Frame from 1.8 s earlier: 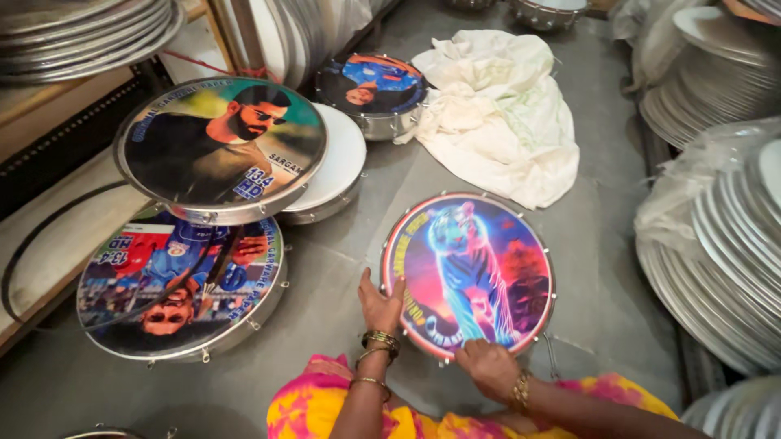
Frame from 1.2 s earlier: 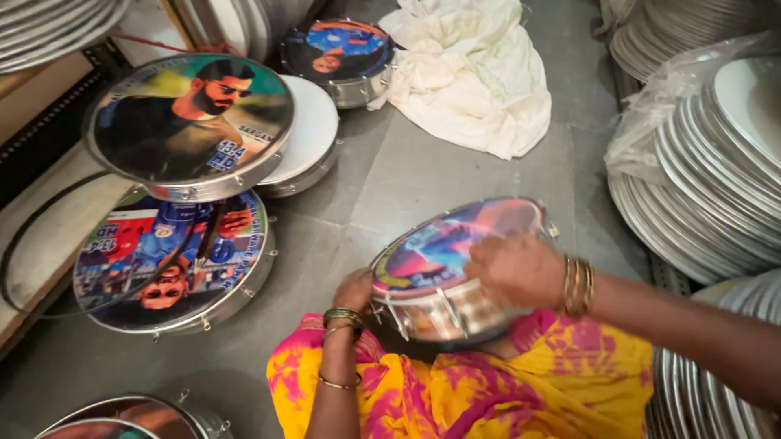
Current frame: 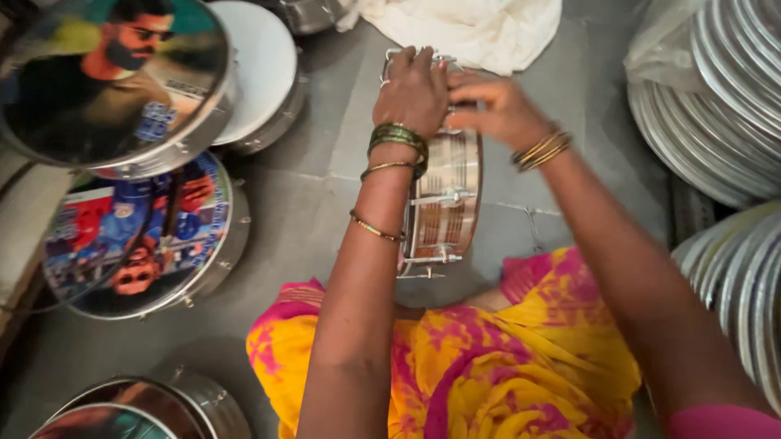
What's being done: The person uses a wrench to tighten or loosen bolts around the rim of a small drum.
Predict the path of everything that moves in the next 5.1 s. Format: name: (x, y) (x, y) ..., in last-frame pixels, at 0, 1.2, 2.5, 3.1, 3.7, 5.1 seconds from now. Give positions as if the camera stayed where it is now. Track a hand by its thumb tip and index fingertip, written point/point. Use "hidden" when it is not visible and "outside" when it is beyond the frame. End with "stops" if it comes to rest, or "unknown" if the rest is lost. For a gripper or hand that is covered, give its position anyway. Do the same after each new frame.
steel drum with tiger-print head: (439, 171) (414, 163) (419, 204) (421, 206) (425, 211) (414, 208)
small steel wrench: (535, 229) (512, 230) (511, 185) (530, 186) (506, 187) (456, 232)
small steel nut: hidden hidden (448, 208) (448, 208) (448, 208) (421, 197)
left hand: (440, 67)/(430, 51) (401, 73)/(393, 46) (422, 114)/(403, 105) (420, 123)/(405, 109) (444, 137)/(415, 109) (419, 126)/(397, 105)
right hand: (449, 119)/(443, 96) (522, 241)/(521, 235) (531, 218)/(508, 188) (538, 189)/(525, 164) (509, 174)/(515, 165) (462, 275)/(465, 263)

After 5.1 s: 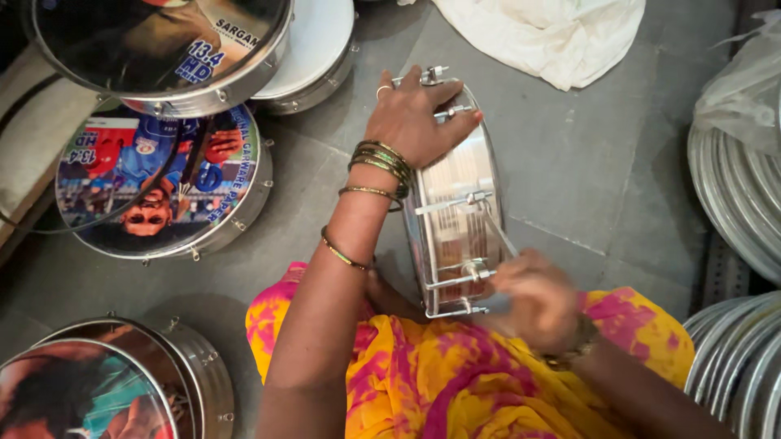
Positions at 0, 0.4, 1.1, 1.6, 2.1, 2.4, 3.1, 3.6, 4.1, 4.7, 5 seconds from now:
steel drum with tiger-print head: (451, 201) (450, 198) (458, 201) (457, 198) (458, 203) (455, 199) (460, 203) (463, 200) (465, 204) stops
small steel wrench: (502, 238) (555, 192) (501, 162) (507, 160) (512, 158) (493, 235) (516, 154) (553, 232) (521, 167) (564, 177) (531, 166)
small steel nut: (483, 195) (481, 198) (491, 206) (495, 196) (497, 210) (494, 202) (501, 213) (505, 206) (507, 216) stops
left hand: (477, 115)/(456, 87) (477, 121)/(457, 86) (487, 124)/(472, 85) (494, 116)/(473, 85) (496, 129)/(483, 88) (494, 122)/(476, 89) (504, 130)/(492, 90) (507, 127)/(491, 93) (503, 136)/(498, 93) (517, 134)/(499, 96) (511, 135)/(498, 95)
right hand: (498, 285)/(505, 273) (586, 169)/(597, 124) (480, 119)/(483, 121) (477, 304)/(488, 281) (494, 134)/(488, 118) (481, 269)/(481, 268) (506, 142)/(495, 121) (565, 232)/(578, 206) (515, 150)/(508, 127) (567, 164)/(564, 149) (535, 126)/(525, 124)

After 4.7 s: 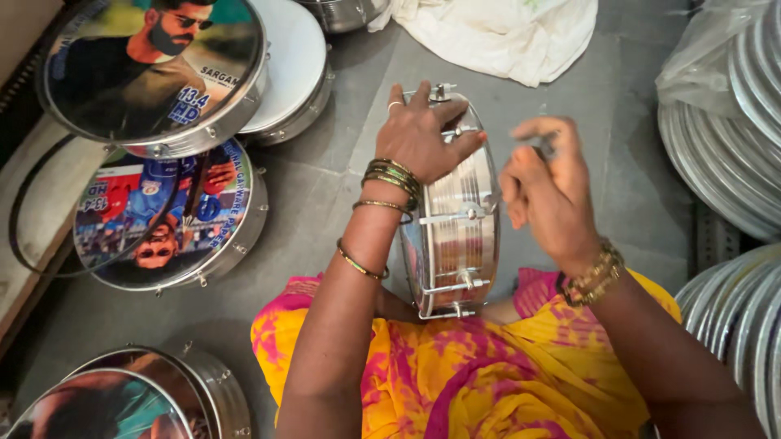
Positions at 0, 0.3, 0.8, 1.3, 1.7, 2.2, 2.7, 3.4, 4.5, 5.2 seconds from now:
steel drum with tiger-print head: (450, 207) (449, 206) (451, 204) (450, 203) (452, 199) (455, 186) (449, 180) (450, 182) (432, 185) (434, 184)
small steel wrench: (525, 168) (495, 163) (539, 180) (512, 231) (506, 222) (505, 200) (498, 175) (491, 214) (493, 183) hidden
steel hook bolt: (450, 217) (450, 217) (450, 217) (450, 217) (456, 203) (457, 175) (444, 159) (446, 164) (437, 168) (438, 166)
small steel nut: (484, 212) (482, 214) (486, 212) (478, 207) (479, 201) (481, 173) (476, 158) hidden (461, 159) (464, 157)
left hand: (483, 136)/(463, 104) (478, 137)/(462, 103) (486, 138)/(468, 102) (481, 127)/(456, 103) (450, 177)/(443, 137) (454, 154)/(447, 132) (450, 161)/(440, 155) (458, 162)/(444, 155) (438, 172)/(427, 163) (439, 173)/(429, 162)
right hand: (525, 156)/(521, 143) (493, 125)/(485, 125) (541, 152)/(535, 147) (478, 218)/(478, 199) (474, 215)/(475, 191) (479, 181)/(483, 166) (475, 169)/(479, 154) (480, 198)/(471, 147) (466, 164)/(458, 145) (466, 165)/(462, 150)

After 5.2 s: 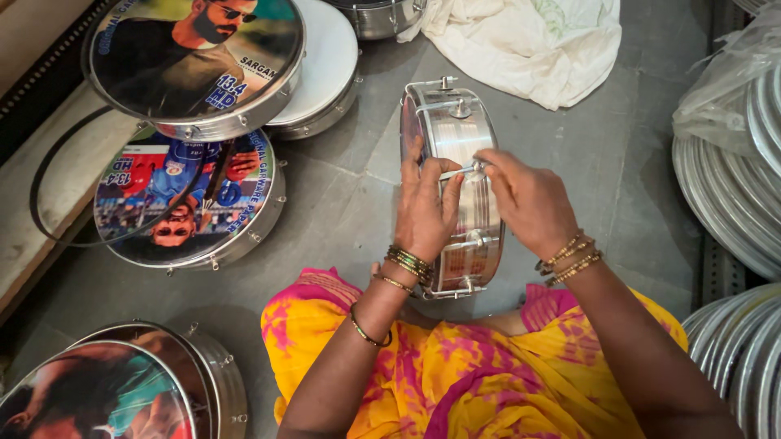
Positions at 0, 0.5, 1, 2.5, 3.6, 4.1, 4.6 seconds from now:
left hand: (459, 179)/(451, 167) (456, 177)/(449, 164) (454, 173)/(440, 148) (446, 176)/(441, 164) (443, 190)/(422, 161) (430, 182)/(427, 175) (429, 183)/(426, 174)
right hand: (487, 173)/(484, 158) (483, 184)/(478, 150) (489, 169)/(482, 150) (495, 217)/(486, 178) (485, 178)/(483, 165) (486, 181)/(488, 163) (498, 178)/(493, 154)

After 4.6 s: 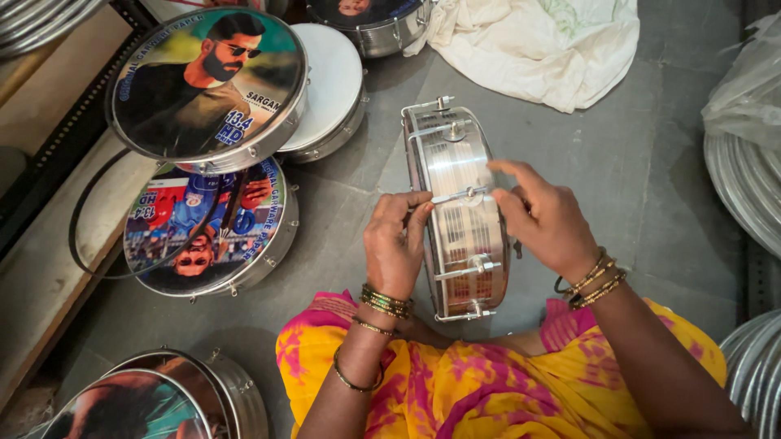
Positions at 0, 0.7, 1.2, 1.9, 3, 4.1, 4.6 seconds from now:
small steel wrench: (516, 241) (515, 210) (517, 236) hidden hidden hidden hidden
steel hook bolt: (454, 196) (453, 195) (452, 195) (449, 199) (367, 256) stops
small steel nut: (489, 189) (494, 187) (492, 186) (489, 181) (465, 192) (480, 188) (473, 184)
left hand: (428, 205)/(424, 197) (424, 203)/(421, 196) (422, 205)/(419, 198) (424, 211)/(425, 199) (403, 208)/(401, 194) (376, 240)/(364, 243) (394, 215)/(379, 204)
right hand: (499, 195)/(494, 170) (489, 196)/(494, 176) (494, 197)/(485, 174) (483, 193)/(484, 178) (467, 201)/(463, 187) (475, 196)/(474, 179) (473, 194)/(471, 178)

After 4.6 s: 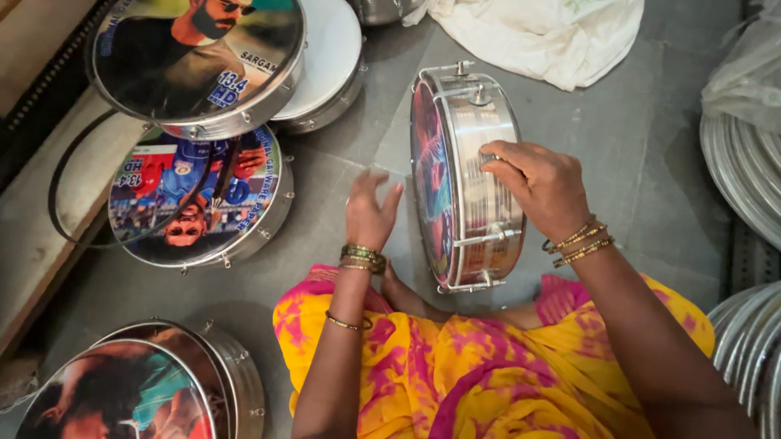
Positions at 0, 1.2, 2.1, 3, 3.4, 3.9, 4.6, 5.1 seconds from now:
steel drum with tiger-print head: (467, 179) (480, 221) (478, 221) (468, 219) stops
small steel wrench: hidden (550, 160) (536, 215) (503, 254) (552, 237) (507, 164) (508, 242) (523, 166)
small steel nut: hidden (514, 196) (514, 211) (496, 212) stops
left hand: (399, 189)/(384, 177) (489, 206)/(482, 194) (495, 219)/(485, 207) (473, 219)/(462, 214) stops
right hand: (487, 167)/(487, 151) (582, 59)/(564, 83) (526, 209)/(533, 202) (492, 306)/(489, 296) (568, 252)/(568, 244) (507, 113)/(491, 116) (485, 279)/(500, 276) (531, 129)/(519, 115)

